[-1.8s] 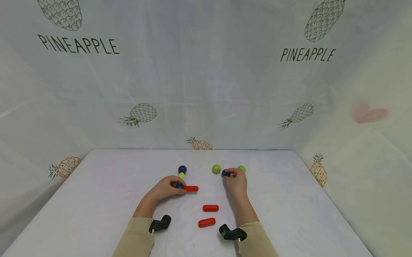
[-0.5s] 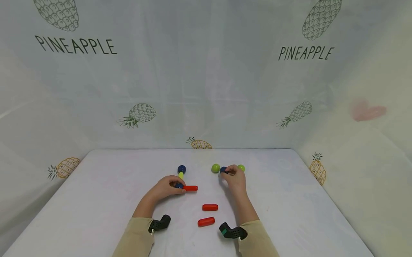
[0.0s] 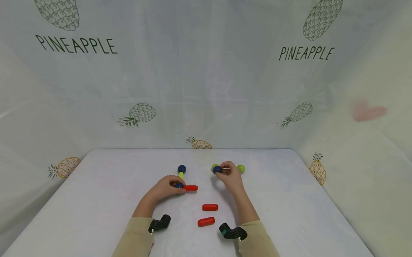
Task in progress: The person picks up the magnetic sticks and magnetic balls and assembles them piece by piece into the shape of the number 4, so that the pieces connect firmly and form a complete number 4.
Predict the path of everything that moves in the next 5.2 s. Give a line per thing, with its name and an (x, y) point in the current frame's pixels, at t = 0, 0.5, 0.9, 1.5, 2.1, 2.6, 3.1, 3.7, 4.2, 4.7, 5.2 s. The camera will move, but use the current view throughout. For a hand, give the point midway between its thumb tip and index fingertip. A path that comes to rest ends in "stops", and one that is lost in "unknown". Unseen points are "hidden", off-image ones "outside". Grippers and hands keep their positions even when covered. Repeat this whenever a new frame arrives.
blue magnetic ball: (217, 170) (210, 175) (207, 179) (204, 184) (203, 186) stops
right hand: (219, 172) (210, 176) (206, 180) (203, 185) (201, 188) (201, 189) (201, 189) (202, 190) (202, 189) (204, 194) (206, 204)

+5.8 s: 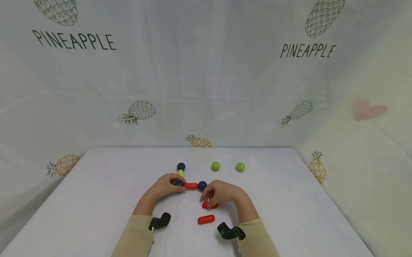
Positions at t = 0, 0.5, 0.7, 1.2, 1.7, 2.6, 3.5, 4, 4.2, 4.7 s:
red magnetic stick: (210, 206) (209, 199) (208, 194) (208, 184) (208, 180) stops
right hand: (205, 208) (205, 201) (204, 194) (205, 182) (207, 178) stops

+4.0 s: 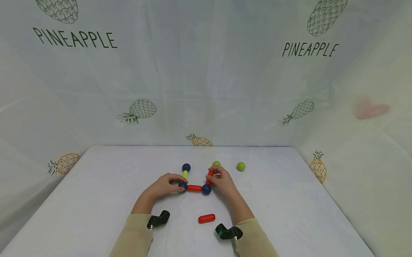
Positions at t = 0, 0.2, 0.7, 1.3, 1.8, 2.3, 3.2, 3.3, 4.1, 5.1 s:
right hand: (208, 175) (208, 175) (207, 175) (206, 175) (208, 174) (209, 174) (209, 173) (209, 173) (218, 169) (218, 168)

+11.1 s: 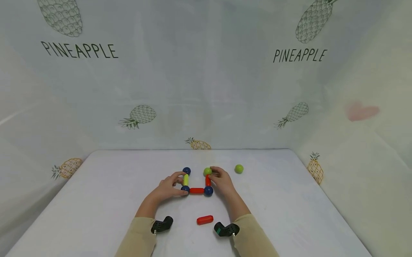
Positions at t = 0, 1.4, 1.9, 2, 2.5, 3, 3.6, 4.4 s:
right hand: (210, 174) (213, 177) (212, 183) (211, 185) (207, 197) (203, 209) (200, 222) (200, 226)

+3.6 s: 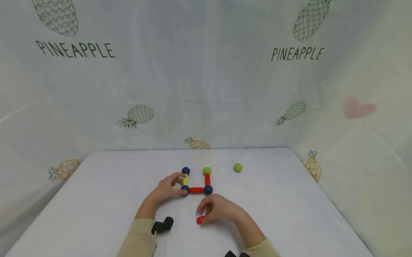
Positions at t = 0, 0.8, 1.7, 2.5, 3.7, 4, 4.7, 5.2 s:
red magnetic stick: (203, 219) (204, 219) (206, 213) (212, 203) (210, 202) stops
right hand: (200, 221) (200, 225) (202, 217) (208, 203) stops

